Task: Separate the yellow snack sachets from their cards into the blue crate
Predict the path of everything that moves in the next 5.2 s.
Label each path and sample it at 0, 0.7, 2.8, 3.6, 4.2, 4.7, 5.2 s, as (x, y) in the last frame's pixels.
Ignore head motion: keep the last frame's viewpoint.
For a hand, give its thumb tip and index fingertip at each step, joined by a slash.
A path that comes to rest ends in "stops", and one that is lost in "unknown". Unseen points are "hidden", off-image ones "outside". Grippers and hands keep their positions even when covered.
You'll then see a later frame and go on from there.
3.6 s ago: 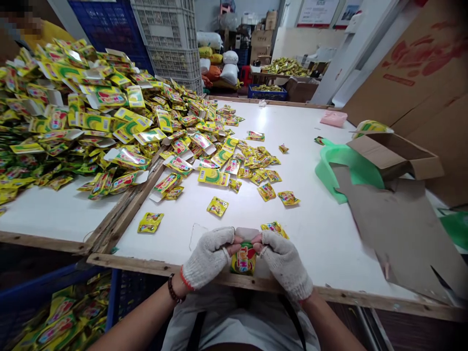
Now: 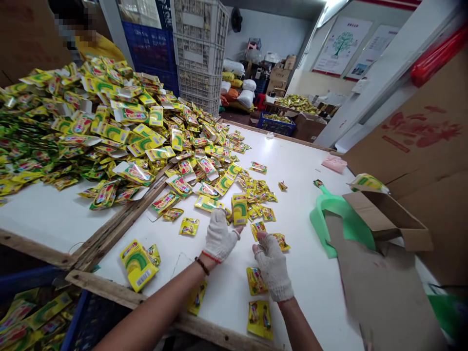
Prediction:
small yellow-green snack box: (239, 209) (243, 227) hidden hidden hidden hidden hidden
small yellow-green snack box: (207, 190) (207, 190) (204, 205) (213, 241) (225, 295) (217, 298) (213, 303)
left hand: (240, 226)/(228, 212) (243, 236)/(245, 227) (88, 287)/(109, 263) unknown
right hand: (255, 246)/(258, 234) (255, 240)/(250, 231) (215, 221)/(211, 208) (238, 243)/(237, 233) (240, 284)/(235, 281) (232, 281)/(225, 279) (237, 310)/(225, 291)

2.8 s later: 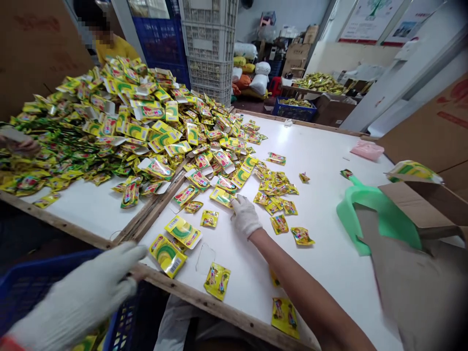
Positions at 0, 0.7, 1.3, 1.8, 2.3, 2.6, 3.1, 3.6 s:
small yellow-green snack box: (183, 232) (183, 232) (183, 232) (183, 232) (183, 232) (185, 241) (227, 257) (254, 286)
small yellow-green snack box: (223, 198) (234, 234) (250, 288) (243, 291) (240, 295) (218, 275) hidden hidden
right hand: (234, 214)/(229, 202) (259, 236)/(257, 226) (263, 276)/(257, 273) (254, 273)/(247, 271) (261, 302)/(248, 283) (234, 272)/(229, 264) (236, 273)/(244, 246) (260, 279)/(262, 261)

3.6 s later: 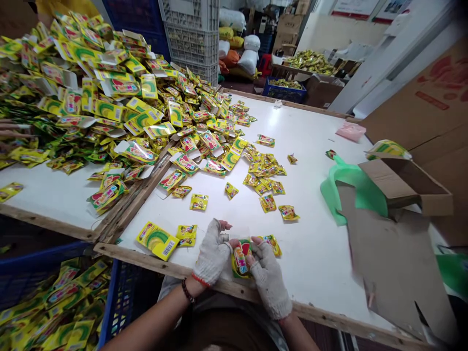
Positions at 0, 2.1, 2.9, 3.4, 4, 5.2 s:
small yellow-green snack box: (157, 241) hidden (249, 256) (238, 262) (240, 265) hidden
right hand: (249, 252)/(251, 237) (191, 283)/(180, 268) (249, 258)/(251, 240) (251, 254)/(247, 250) (249, 249)/(241, 248) (221, 266)/(214, 256)

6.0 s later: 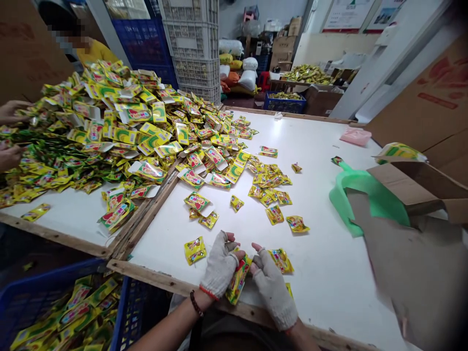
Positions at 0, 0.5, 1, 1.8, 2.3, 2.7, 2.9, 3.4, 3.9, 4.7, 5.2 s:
small yellow-green snack box: (198, 204) (198, 204) (198, 204) (198, 204) (198, 204) (198, 204) (198, 204) (200, 202) (247, 252) (243, 281) (240, 282)
left hand: (241, 251)/(235, 238) (240, 269)/(235, 255) (237, 276)/(234, 258) (240, 263)/(240, 263) (239, 263)/(241, 268) (238, 266)/(233, 275) (232, 291)/(236, 291) (194, 207)/(207, 196) (241, 248)/(241, 233) (243, 260)/(244, 265) (240, 281)/(243, 287)
right hand: (252, 262)/(250, 244) (255, 269)/(261, 260) (241, 283)/(241, 286) (251, 265)/(245, 260) (251, 267)/(243, 264) (253, 270)/(242, 266) (257, 293)/(242, 276) (169, 338)/(158, 314) (253, 252)/(259, 240) (255, 267)/(245, 262) (258, 286)/(244, 273)

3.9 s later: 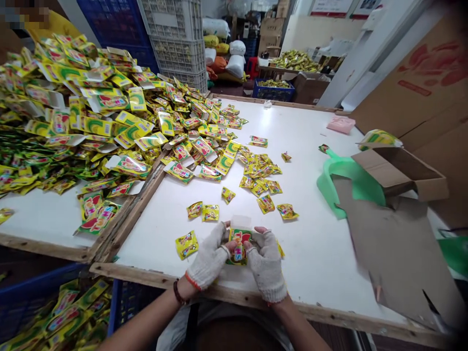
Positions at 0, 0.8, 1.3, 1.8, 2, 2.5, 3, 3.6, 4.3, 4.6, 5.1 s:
small yellow-green snack box: (239, 243) (236, 271) (233, 273) hidden hidden hidden hidden hidden hidden hidden hidden
small yellow-green snack box: (179, 172) (179, 172) (179, 172) (176, 165) (175, 166) (240, 246) (238, 268) (237, 272) (236, 272) (124, 311) hidden
small yellow-green snack box: (208, 174) (208, 174) (208, 174) (208, 174) (208, 174) (208, 174) (208, 174) (208, 174) (208, 174) (213, 174) (230, 218)
left hand: (233, 240)/(233, 224) (236, 252)/(237, 256) (233, 273)/(236, 277) (179, 176)/(189, 173) (184, 175)/(190, 175) (228, 243)/(229, 230) (235, 255)/(236, 256) (234, 255)/(236, 257) (230, 258)/(231, 258) (209, 187)/(213, 176) (223, 216)/(227, 219)
right hand: (245, 243)/(251, 230) (248, 257)/(237, 252) (251, 275)/(237, 263) (175, 318)/(165, 299) (211, 274)/(206, 265) (244, 243)/(251, 226) (249, 253)/(246, 250) (248, 256)/(242, 253) (251, 264)/(243, 257) (183, 304)/(176, 291) (244, 234)/(238, 216)

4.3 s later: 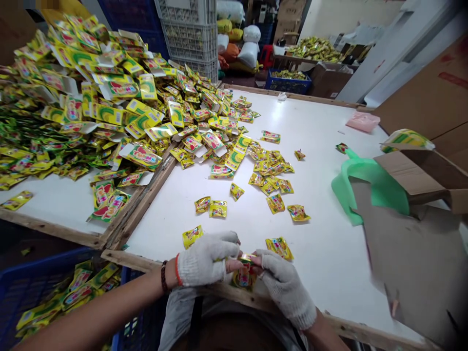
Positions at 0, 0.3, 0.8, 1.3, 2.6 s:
small yellow-green snack box: (245, 273) (131, 305) hidden hidden hidden
small yellow-green snack box: (222, 172) (223, 170) (243, 219) (249, 254) (254, 278)
left hand: (239, 258)/(239, 258) (218, 182)/(222, 171) (232, 213)/(236, 217) (245, 250)/(241, 236) (242, 276)/(249, 275)
right hand: (260, 264)/(251, 256) (190, 300)/(183, 285) (254, 234)/(248, 215) (255, 252)/(258, 238) (263, 277)/(249, 263)

